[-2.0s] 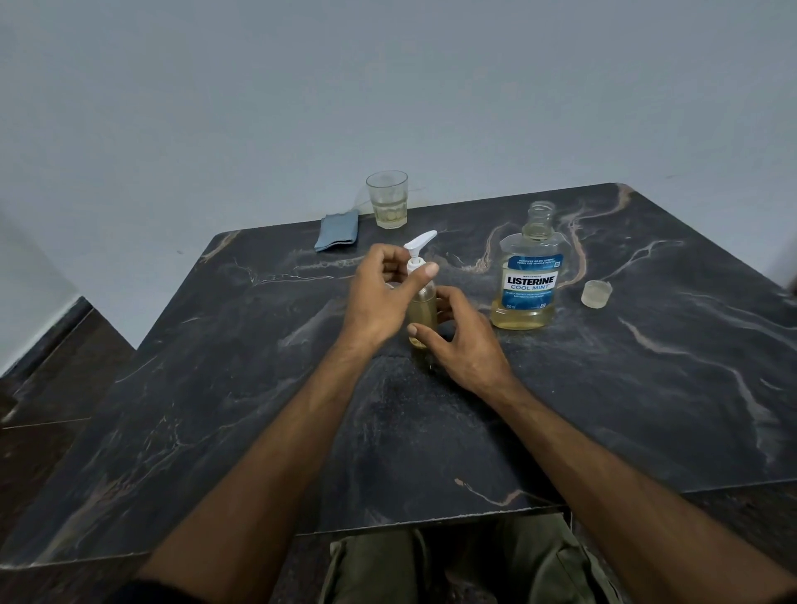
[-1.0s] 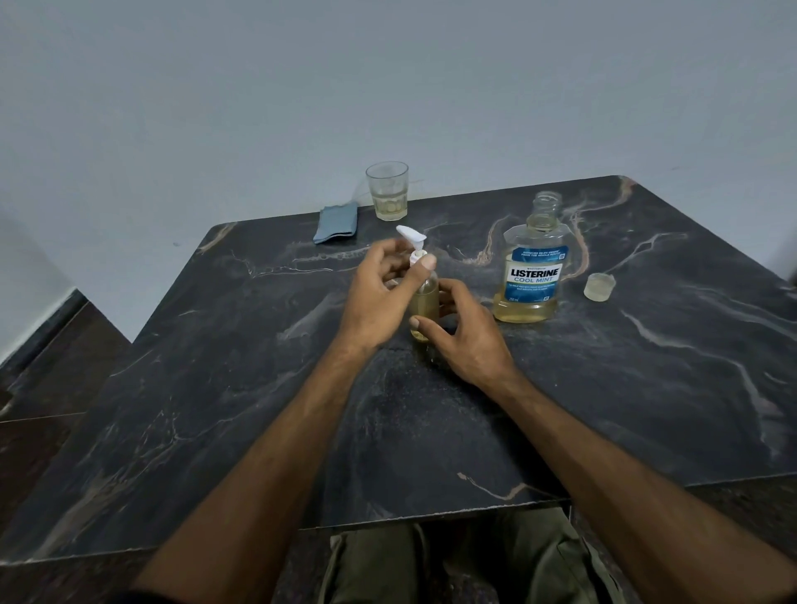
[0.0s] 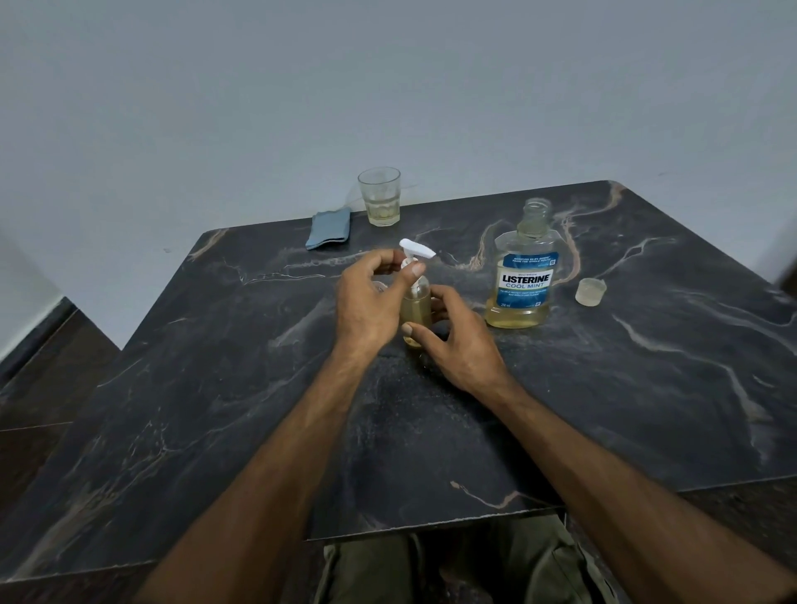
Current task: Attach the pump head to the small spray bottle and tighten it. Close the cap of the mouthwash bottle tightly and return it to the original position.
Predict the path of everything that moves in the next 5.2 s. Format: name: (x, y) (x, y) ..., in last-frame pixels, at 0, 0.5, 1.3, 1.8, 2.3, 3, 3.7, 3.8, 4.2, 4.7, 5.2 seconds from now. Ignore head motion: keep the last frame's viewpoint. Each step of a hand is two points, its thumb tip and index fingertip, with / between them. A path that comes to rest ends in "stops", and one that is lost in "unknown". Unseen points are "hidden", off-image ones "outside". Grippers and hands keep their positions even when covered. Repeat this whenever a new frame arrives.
small clear pump bottle: (416, 308) (421, 306) (422, 308) (416, 307) (421, 308) (417, 309) (390, 301) (383, 299) (376, 302) stops
left hand: (419, 260)/(410, 259) (428, 259)/(418, 258) (432, 258)/(428, 274) (426, 265)/(423, 270) (429, 261)/(426, 270) (422, 267)/(427, 263) (397, 263)/(391, 248) (390, 260)/(383, 245) (381, 265)/(375, 251) (365, 280)/(342, 260) (486, 310)/(463, 280)
right hand: (405, 324)/(421, 288) (406, 326)/(419, 288) (407, 325)/(420, 288) (407, 322)/(420, 287) (408, 324)/(420, 287) (407, 325)/(420, 286) (397, 333)/(414, 286) (402, 325)/(417, 287) (404, 324)/(418, 288) (415, 310)/(427, 287) (544, 319)/(550, 327)

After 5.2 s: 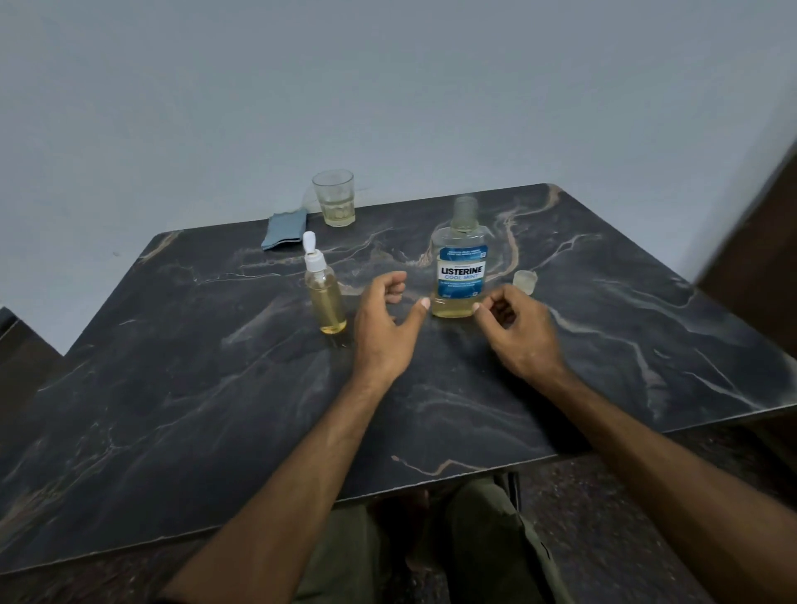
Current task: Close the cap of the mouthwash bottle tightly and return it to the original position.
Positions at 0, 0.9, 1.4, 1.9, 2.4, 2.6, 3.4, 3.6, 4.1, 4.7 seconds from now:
translucent bottle cap: (524, 281) (521, 286) (513, 205) (464, 202) (465, 204) (466, 209) (465, 209) (463, 207) (462, 207) hidden
left hand: (425, 300)/(404, 273) (462, 295)/(441, 279) stops
right hand: (477, 307)/(482, 313) (516, 290)/(516, 267) (498, 220)/(514, 170) (463, 215)/(440, 193) (441, 210)/(455, 182) (463, 219)/(448, 196) (446, 220)/(459, 200) (438, 216)/(467, 200) (439, 212)/(462, 198) (440, 193)/(476, 212)

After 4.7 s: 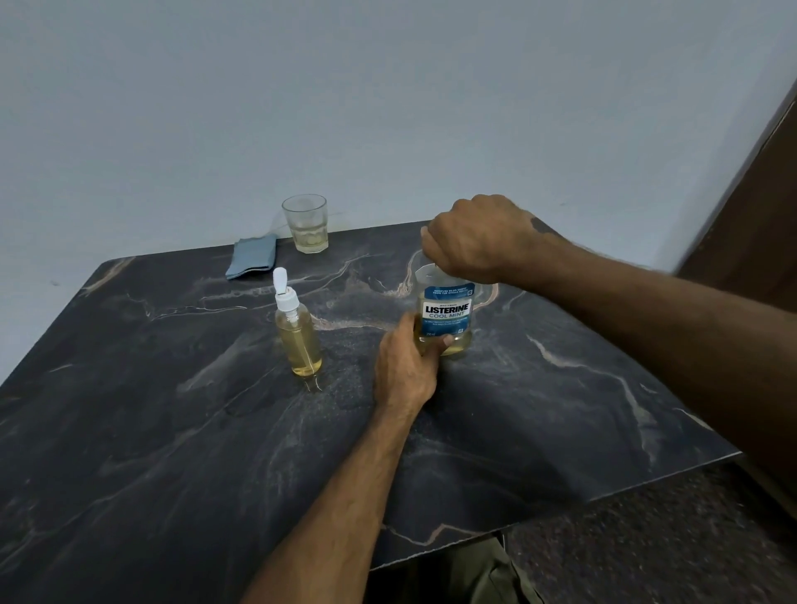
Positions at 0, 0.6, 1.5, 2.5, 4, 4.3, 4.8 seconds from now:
Listerine mouthwash bottle: (446, 304) (445, 305) (445, 305) (445, 303) (553, 280) stops
translucent bottle cap: hidden hidden hidden (452, 246) (572, 228) stops
left hand: (448, 334)/(428, 315) (450, 330)/(422, 315) (452, 332)/(425, 314) (414, 350)/(407, 306) (411, 345)/(410, 312) (378, 362)/(375, 351) (327, 328)/(271, 324)
right hand: (423, 226)/(461, 246) (415, 222)/(457, 248) (424, 222)/(457, 249) (432, 343)/(448, 306) (535, 307)/(582, 297) (503, 334)/(533, 320) (363, 352)/(370, 315)

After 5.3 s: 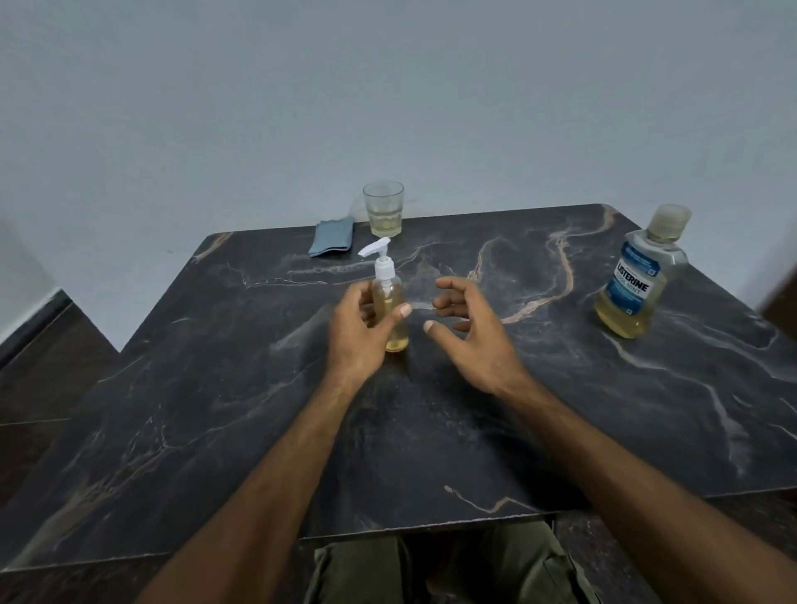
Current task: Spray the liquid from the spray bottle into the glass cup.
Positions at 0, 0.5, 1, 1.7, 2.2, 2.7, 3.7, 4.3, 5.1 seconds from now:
small clear pump bottle: (390, 305) (429, 320) (448, 296) (450, 241) (440, 236) (461, 258) (401, 300) (419, 297) (418, 295)
clear drinking glass: (385, 209) (385, 209) (385, 209) (385, 209) (385, 208) (376, 227) (357, 276) stops
left hand: (408, 306)/(386, 284) (438, 329)/(437, 297) (446, 333)/(451, 320) (392, 216)/(355, 199) (407, 212)/(367, 194) (396, 240)/(355, 201) (388, 288)/(338, 248) (394, 296)/(337, 252) (393, 297)/(340, 254)
right hand: (426, 324)/(436, 284) (423, 282)/(436, 234) (419, 282)/(461, 205) (427, 223)/(448, 164) (417, 221)/(438, 167) (434, 236)/(453, 187) (364, 275)/(365, 231) (386, 267)/(388, 232) (384, 260)/(390, 230)

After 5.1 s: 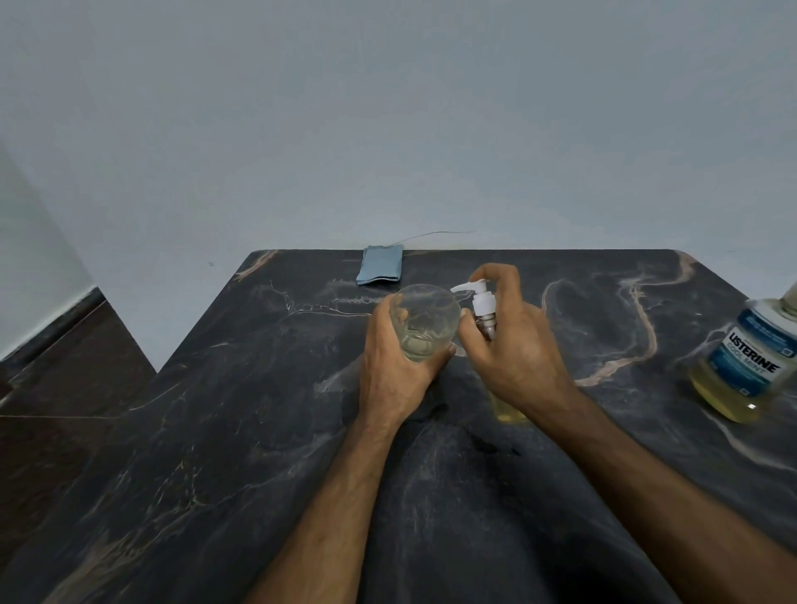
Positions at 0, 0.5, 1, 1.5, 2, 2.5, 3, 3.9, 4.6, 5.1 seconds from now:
small clear pump bottle: (496, 352) (523, 340) (527, 348) (528, 355) (521, 350) (516, 317) (506, 269) (492, 235) stops
clear drinking glass: (423, 324) (404, 319) (411, 330) (413, 331) (412, 330) (422, 312) (437, 269) (441, 243) stops
left hand: (461, 348)/(403, 293) (440, 339)/(380, 294) (445, 342)/(387, 300) (447, 349)/(389, 301) (441, 368)/(393, 321) (445, 349)/(406, 314) (454, 300)/(421, 272) (456, 269)/(423, 251) (452, 265)/(421, 249) (450, 263)/(422, 251)
right hand: (460, 310)/(474, 278) (476, 320)/(515, 274) (495, 323)/(519, 303) (494, 357)/(521, 321) (497, 377)/(525, 337) (498, 349)/(515, 319) (492, 299)/(507, 280) (481, 261)/(497, 257) stops

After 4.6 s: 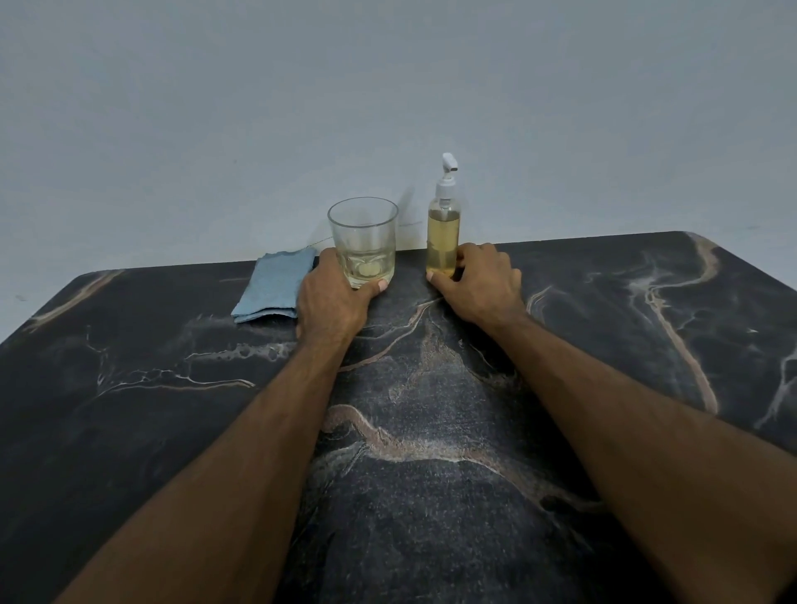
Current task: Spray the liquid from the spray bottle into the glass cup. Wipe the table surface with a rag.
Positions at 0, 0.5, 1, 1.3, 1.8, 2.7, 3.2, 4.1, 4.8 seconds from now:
Listerine mouthwash bottle: outside outside outside outside outside outside outside outside (767, 430)
left hand: (386, 278)/(340, 255) (383, 274)/(343, 257) (381, 274)/(345, 258) (382, 273)/(345, 259) (379, 274)/(342, 261) (415, 357)/(369, 298) (597, 540)/(527, 436) (548, 568)/(477, 448) (538, 571)/(476, 456)
right hand: (428, 268)/(456, 258) (428, 269)/(456, 257) (429, 268)/(456, 258) (429, 268)/(457, 259) (428, 267)/(459, 256) (487, 333)/(506, 293) outside outside (683, 509)/(785, 434)

